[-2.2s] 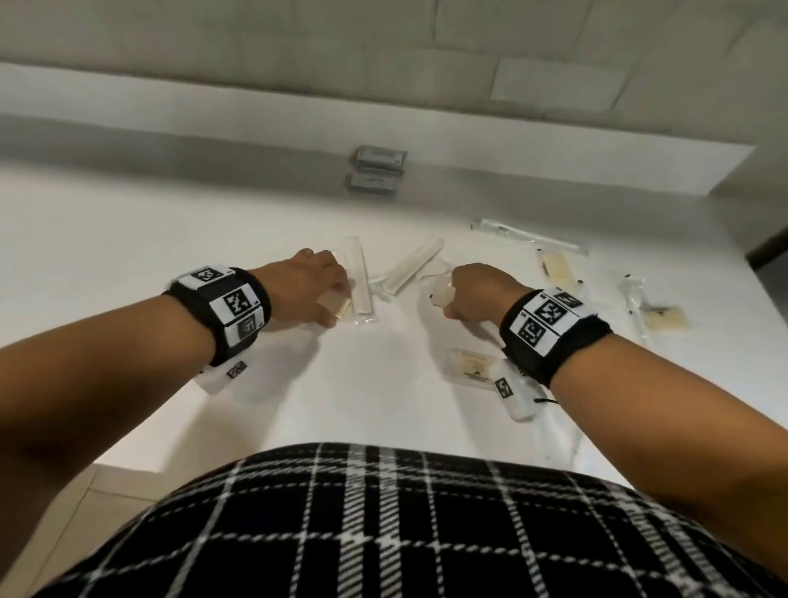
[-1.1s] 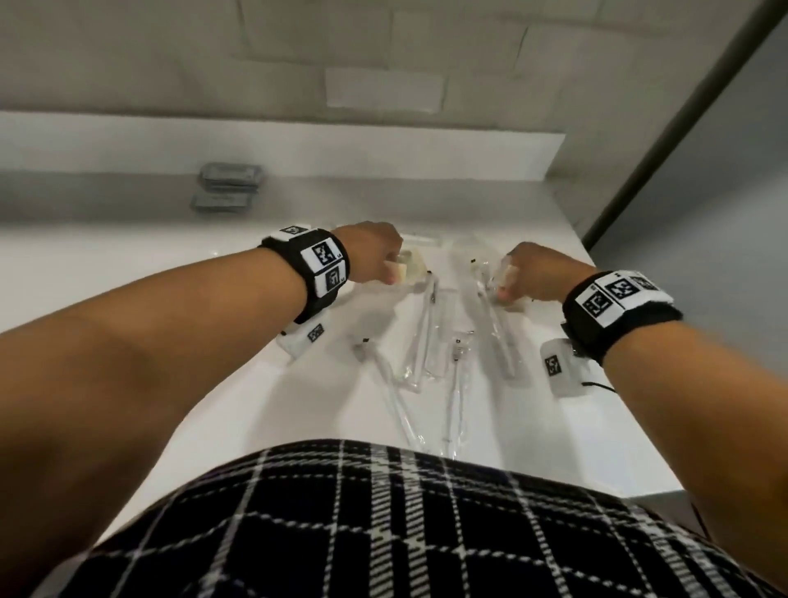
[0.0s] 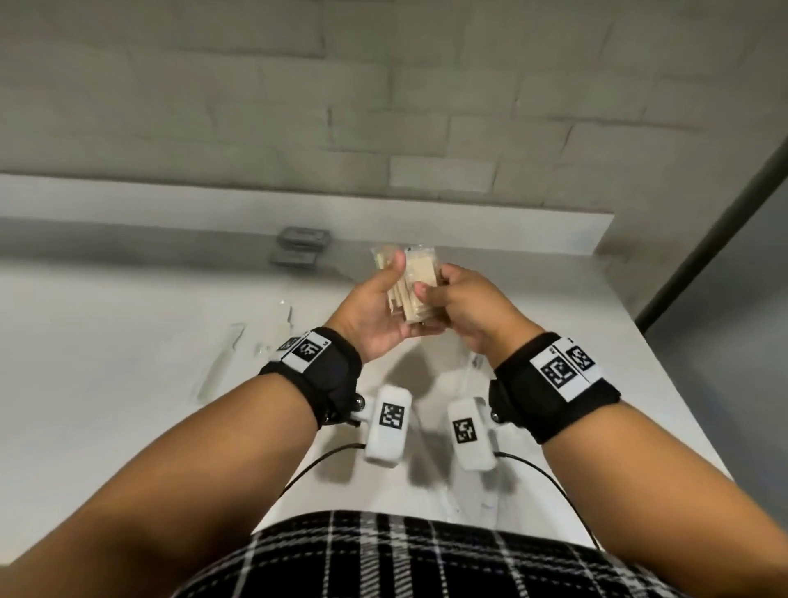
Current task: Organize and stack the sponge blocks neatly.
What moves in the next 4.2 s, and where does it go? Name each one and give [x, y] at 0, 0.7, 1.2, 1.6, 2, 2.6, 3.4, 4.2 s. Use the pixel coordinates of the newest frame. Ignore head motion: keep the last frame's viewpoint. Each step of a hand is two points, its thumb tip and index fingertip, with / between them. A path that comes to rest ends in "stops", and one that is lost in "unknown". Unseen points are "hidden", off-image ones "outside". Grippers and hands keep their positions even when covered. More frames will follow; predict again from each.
wrapped beige sponge block: [421, 281] [335, 261] [349, 276] [359, 347] [318, 352] stops
wrapped beige sponge block: [410, 290] [311, 271] [300, 270] [301, 282] [302, 275] [312, 275] [350, 296] [350, 354]
wrapped beige sponge block: hidden hidden hidden [269, 282] [274, 278] [280, 270] [277, 299] [297, 295]
wrapped beige sponge block: [394, 284] hidden hidden hidden hidden hidden hidden [258, 291]
left hand: [407, 253]/[445, 274] [341, 275]/[346, 255] [327, 278]/[324, 260] [300, 287]/[302, 277] [297, 277]/[308, 272] [314, 281]/[317, 265] [295, 298]/[298, 287] [293, 291]/[305, 289]
right hand: [413, 290]/[410, 278] [361, 265]/[365, 273] [367, 249]/[373, 256] [368, 326]/[378, 334] [304, 287]/[308, 279] [331, 272]/[338, 282] [372, 284]/[371, 283] [300, 310]/[306, 298]

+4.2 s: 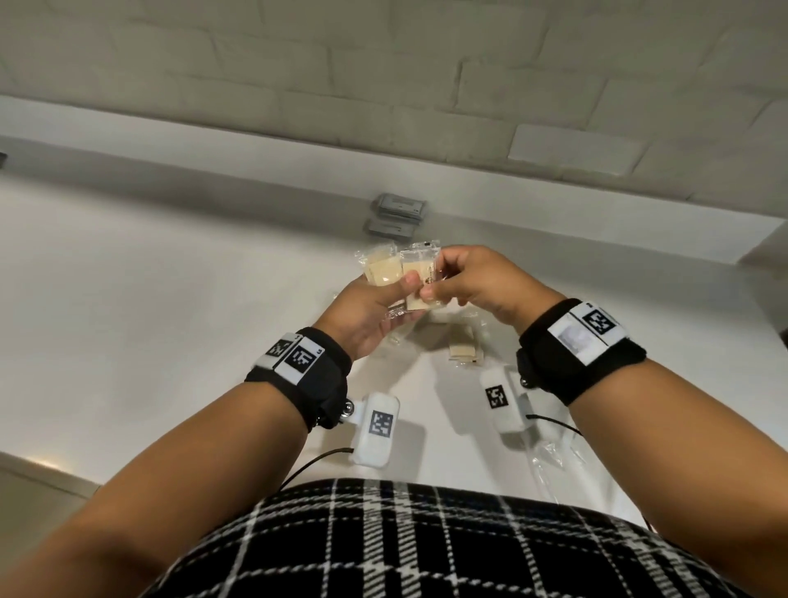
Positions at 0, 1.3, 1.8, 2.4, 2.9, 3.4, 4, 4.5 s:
wrapped beige sponge block: [420, 277] [453, 286] [467, 329] [466, 340] [466, 340] [466, 340] hidden hidden
wrapped beige sponge block: [385, 270] [382, 260] [417, 281] [421, 276] [459, 294] [466, 340] [466, 340] hidden
wrapped beige sponge block: hidden [370, 257] [383, 275] [385, 275] [391, 275] [407, 293] [470, 306] [466, 330]
left hand: [415, 272]/[423, 271] [410, 266]/[410, 261] [412, 293]/[414, 276] [418, 288]/[420, 270] [416, 286]/[421, 277] [403, 293]/[400, 288] [414, 298]/[421, 298] [459, 336]/[455, 338]
right hand: [421, 294]/[431, 283] [459, 251]/[468, 262] [463, 296]/[467, 303] [430, 281]/[442, 287] [456, 259]/[465, 265] [450, 277]/[461, 284] [472, 279]/[477, 283] [477, 306]/[487, 322]

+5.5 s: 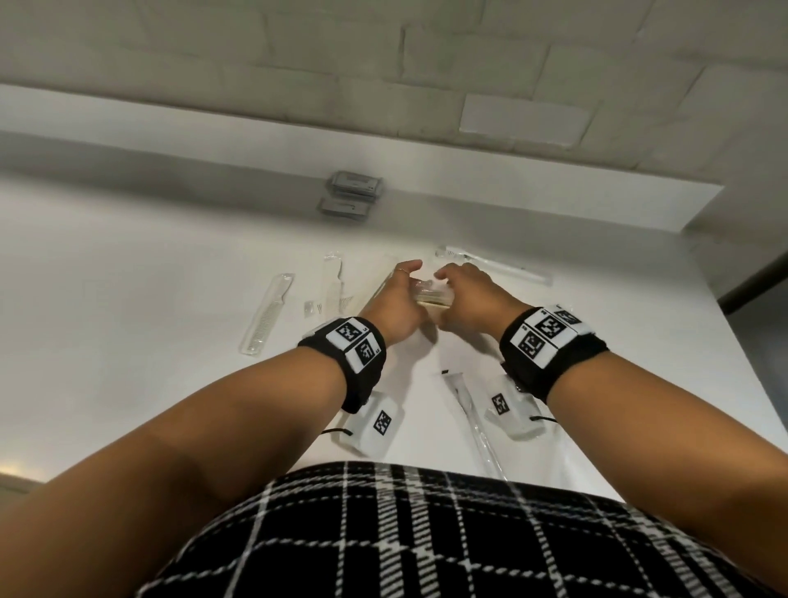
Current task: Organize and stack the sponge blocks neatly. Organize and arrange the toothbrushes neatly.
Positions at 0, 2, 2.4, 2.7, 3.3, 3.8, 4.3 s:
wrapped beige sponge block: [431, 292] [412, 204] [414, 199] stops
wrapped white toothbrush: [495, 264] hidden hidden hidden [484, 261] [445, 305] [490, 316]
wrapped white comb: [267, 314] [267, 314] [267, 314] [267, 314] [267, 314] [274, 323] [282, 332]
wrapped white comb: [368, 274] [368, 274] [368, 274] [368, 274] [370, 280] [401, 337] [401, 337]
left hand: [431, 324]/[419, 268] [410, 204]/[417, 209] unknown
right hand: [434, 321]/[436, 278] [415, 199]/[420, 194] [415, 192]/[419, 186] [415, 192]/[419, 181] [486, 267]/[496, 261] [468, 311]/[462, 312] [487, 334]/[491, 329]

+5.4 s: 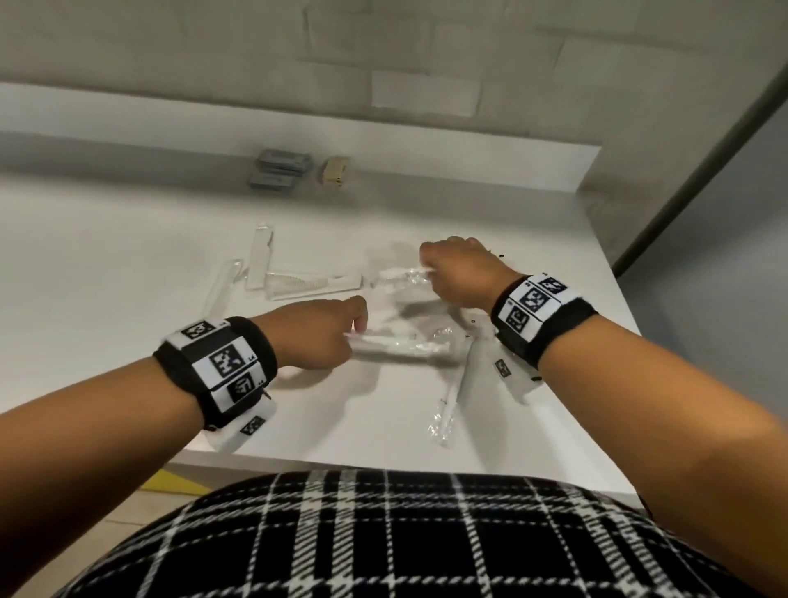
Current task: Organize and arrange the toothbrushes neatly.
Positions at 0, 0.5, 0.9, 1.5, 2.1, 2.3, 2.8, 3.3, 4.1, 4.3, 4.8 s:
wrapped white toothbrush: [425, 274] [515, 298] [519, 295] [479, 230] [479, 230] [479, 230] [479, 230] [479, 230] [479, 230] [483, 253] [416, 201]
wrapped white toothbrush: [443, 308] [506, 296] [512, 290] hidden hidden hidden [468, 180] stops
wrapped white toothbrush: hidden [525, 281] [525, 284] hidden hidden hidden [498, 223] stops
wrapped white toothbrush: [392, 343] [475, 349] [415, 303] [394, 193] [412, 194] [396, 224] [394, 216] [385, 182] [384, 159] stops
wrapped white toothbrush: [456, 385] [459, 352] [402, 310] [396, 200] [446, 242] [461, 233] [420, 230] [399, 187] [397, 181] [396, 180] [393, 175]
left hand: [345, 340]/[360, 332] [457, 370]/[448, 366] [407, 307]/[394, 303] [399, 206]/[388, 203] [394, 200]/[405, 201] [377, 195]/[408, 189] [400, 241]/[395, 219] [381, 197]/[378, 190] [402, 200]/[395, 172] [402, 205]/[401, 181] [402, 209]/[401, 194]
right hand: [438, 275]/[433, 271] [502, 314]/[528, 320] [532, 309]/[526, 313] [414, 175]/[435, 182] [439, 217]/[439, 224] [441, 210]/[455, 215] [419, 244]/[425, 234] [411, 203]/[412, 203] [484, 233]/[492, 232] [472, 245]/[476, 224] [430, 199]/[409, 194]

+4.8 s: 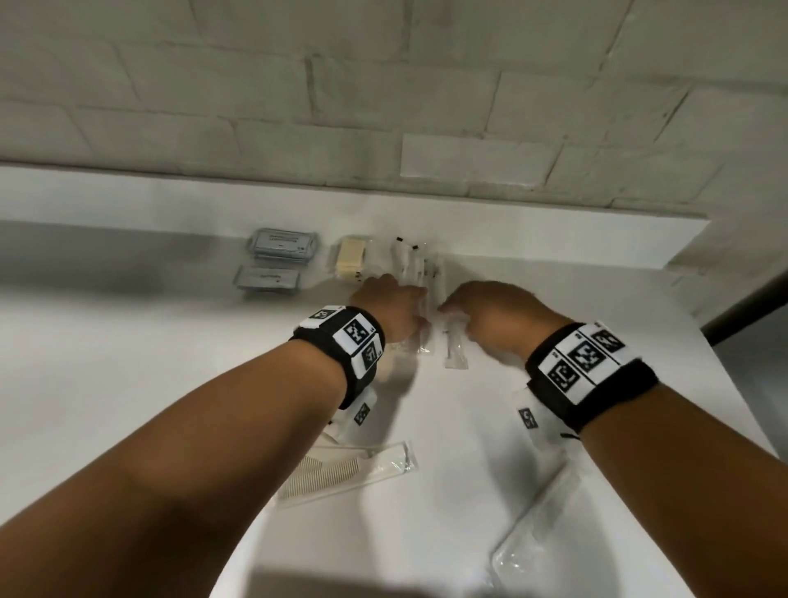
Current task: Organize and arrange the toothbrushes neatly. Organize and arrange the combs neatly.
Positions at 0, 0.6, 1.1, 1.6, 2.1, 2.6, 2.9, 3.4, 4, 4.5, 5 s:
wrapped white toothbrush: [449, 314] [458, 302] [437, 305] [431, 281] [438, 302] [432, 290] stops
wrapped white toothbrush: [552, 340] [552, 340] [552, 340] [552, 340] [487, 316] [465, 303] [461, 299] [461, 295] [450, 294] stops
wrapped white toothbrush: [557, 329] [557, 329] [557, 329] [557, 329] [557, 329] [557, 329] [561, 338] [520, 301] [482, 305] [472, 305] [470, 292]
wrapped white toothbrush: [421, 300] [421, 299] [414, 282] stops
left hand: [428, 321]/[422, 291] [428, 321]/[422, 294] [427, 319]/[422, 293] [453, 324]/[451, 297] [447, 336]/[437, 315] [449, 328]/[443, 292] [473, 343]/[474, 306] [475, 348]/[473, 317] [472, 346]/[462, 316] [450, 317]/[418, 274] [391, 343]/[380, 312]
right hand: [470, 315]/[438, 304] [464, 323]/[469, 312] [449, 309]/[441, 297] [563, 345]/[573, 354] [498, 322]/[497, 326] [530, 283]/[526, 284] [560, 355]/[578, 361] [527, 304]/[528, 298] [499, 322]/[482, 294] [488, 315]/[480, 294] [490, 352]/[490, 326]

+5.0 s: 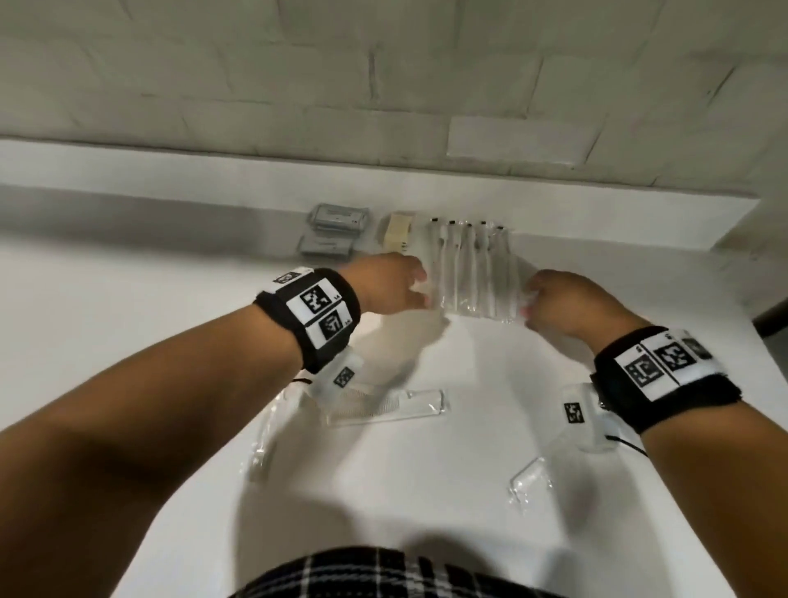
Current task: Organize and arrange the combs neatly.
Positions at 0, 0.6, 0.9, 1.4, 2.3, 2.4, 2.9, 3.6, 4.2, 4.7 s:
wrapped white comb: [266, 434] [275, 407] [260, 415] [349, 355] [486, 376] [538, 373] [668, 316] [619, 320] [610, 313] [603, 310]
wrapped white comb: [342, 329] [342, 329] [342, 329] [349, 364] [491, 344] [529, 336] [599, 301] [581, 313] [578, 300] [578, 301]
wrapped white comb: [388, 406] [376, 397] [377, 388] [381, 411] [590, 402] [624, 415] [635, 420] stops
wrapped white comb: [542, 469] [542, 469] [542, 469] [542, 469] [634, 452] [659, 458] [688, 479] [688, 479] [688, 479] [692, 467]
left hand: [433, 297]/[423, 273] [293, 426]/[265, 378] [271, 429]/[251, 412] [363, 352]/[337, 337] [499, 370]/[484, 363] [546, 370]/[524, 359] [576, 302]/[587, 299] [599, 335]/[569, 319] [584, 324]/[567, 303] [590, 313]/[568, 288]
right hand: [522, 315]/[524, 293] [406, 423]/[405, 398] [402, 406]/[395, 392] [387, 446]/[395, 420] [607, 455]/[614, 414] [620, 437]/[632, 401] [709, 323]/[715, 311] [618, 328]/[604, 296] [622, 329]/[602, 284] [640, 408]/[634, 378]

